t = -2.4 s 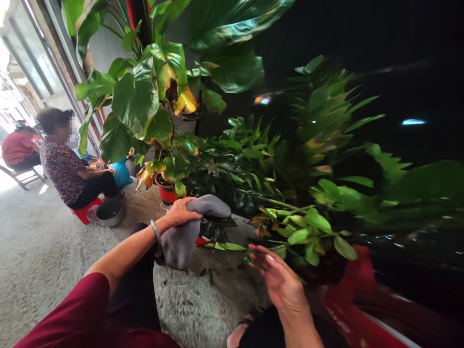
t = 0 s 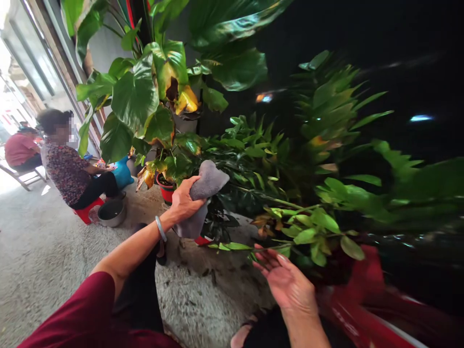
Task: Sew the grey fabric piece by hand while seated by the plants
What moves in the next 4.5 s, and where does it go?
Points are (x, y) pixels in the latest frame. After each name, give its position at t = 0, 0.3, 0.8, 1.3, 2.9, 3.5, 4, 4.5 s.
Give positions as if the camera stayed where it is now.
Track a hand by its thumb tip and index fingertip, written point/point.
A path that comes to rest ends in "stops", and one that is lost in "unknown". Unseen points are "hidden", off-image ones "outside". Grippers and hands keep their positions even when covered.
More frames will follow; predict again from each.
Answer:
grey cloth: (199, 196) (189, 228) (187, 235) (196, 253) (222, 256) (237, 254) (215, 237) (201, 230)
left hand: (202, 203)/(201, 181) (199, 218)/(199, 200) (200, 227)/(200, 209) (209, 244)/(212, 226) (228, 260)/(216, 222) (200, 229)/(205, 222) (198, 209)/(199, 207) unknown
right hand: (275, 257)/(269, 252) (277, 258)/(271, 253) (277, 258)/(271, 253) (281, 258)/(274, 253) (230, 242)/(234, 224) (236, 235)/(262, 221) (212, 217)/(235, 207) (198, 214)/(213, 201)

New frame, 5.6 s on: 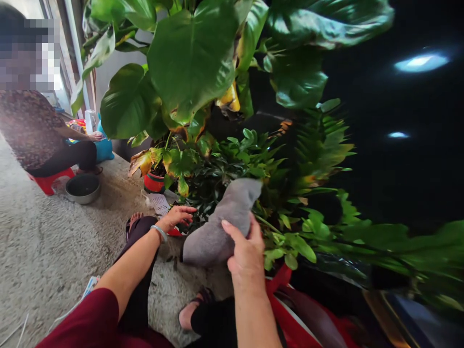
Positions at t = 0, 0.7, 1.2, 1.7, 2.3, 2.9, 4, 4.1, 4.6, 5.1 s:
grey cloth: (223, 226) (197, 249) (200, 250) (203, 251) (239, 232) (221, 235) (199, 261) (196, 268) (198, 269) (210, 264)
right hand: (221, 222)/(238, 212) (197, 219)/(206, 202) (201, 223)/(210, 207) (206, 231)/(215, 213) (241, 224)/(258, 210) (223, 226)/(237, 215) (211, 243)/(221, 234) (206, 245)/(213, 235) (209, 248)/(215, 237) (222, 244)/(232, 234)

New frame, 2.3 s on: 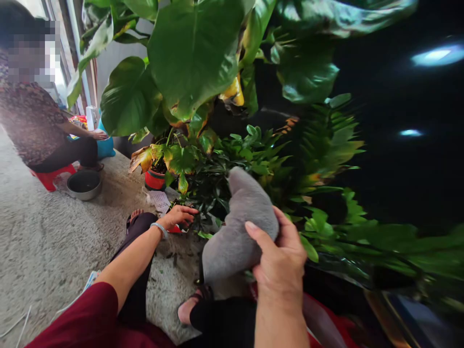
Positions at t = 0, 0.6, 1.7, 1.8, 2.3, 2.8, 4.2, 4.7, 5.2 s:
grey cloth: (239, 229) (221, 232) (198, 258) (195, 264) (197, 265) (209, 260) (194, 264) stops
right hand: (241, 221)/(259, 208) (223, 223)/(238, 213) (211, 240)/(221, 231) (205, 242)/(213, 232) (208, 244)/(215, 234) (222, 241)/(232, 231) (203, 240)/(211, 227) (207, 241)/(216, 228) (205, 244)/(213, 232)

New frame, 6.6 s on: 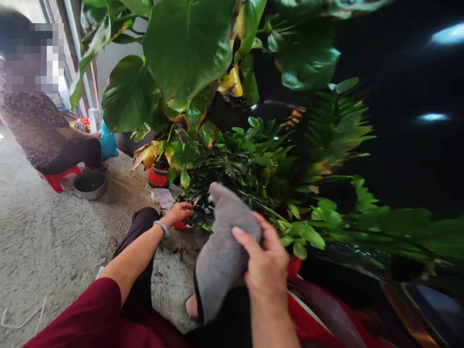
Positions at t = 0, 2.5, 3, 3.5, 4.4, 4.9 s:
grey cloth: (225, 248) (277, 258) (274, 255) (272, 271) (273, 232) (264, 236)
left hand: (194, 214)/(194, 209) (218, 211)/(220, 209) (223, 215)/(221, 207) (233, 207)/(231, 211) (207, 209)/(207, 214) (202, 207)/(201, 214)
right hand: (230, 224)/(244, 212) (287, 241)/(310, 231) (287, 238)/(298, 227) (282, 259)/(285, 237) (291, 219)/(315, 207) unknown

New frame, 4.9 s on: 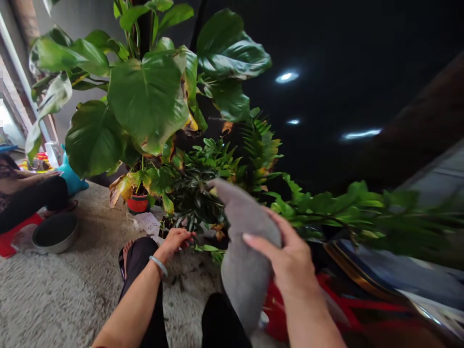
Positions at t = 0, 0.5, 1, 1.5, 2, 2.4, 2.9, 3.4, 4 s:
grey cloth: (261, 259) (255, 265) (269, 279) (241, 320) (253, 237) (282, 277) (268, 258) (254, 247) (229, 231)
left hand: (193, 234)/(194, 241) (194, 233)/(195, 237) (189, 235)/(191, 242) (191, 238)/(185, 246) (169, 222)/(171, 225) (173, 221)/(175, 226) (173, 226)/(176, 230) (177, 232)/(181, 236) (181, 235)/(185, 240)

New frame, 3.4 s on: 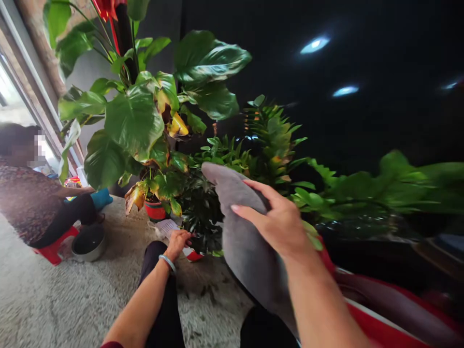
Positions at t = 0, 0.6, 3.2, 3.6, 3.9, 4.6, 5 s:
grey cloth: (246, 237) (230, 226) (211, 252) (217, 210) (244, 280) (248, 227) (250, 254)
right hand: (233, 205)/(238, 185) (229, 223)/(234, 202) (207, 240)/(199, 222) (216, 212)/(218, 193) (231, 247)/(227, 225) (244, 219)/(251, 201) (240, 221)/(246, 203)

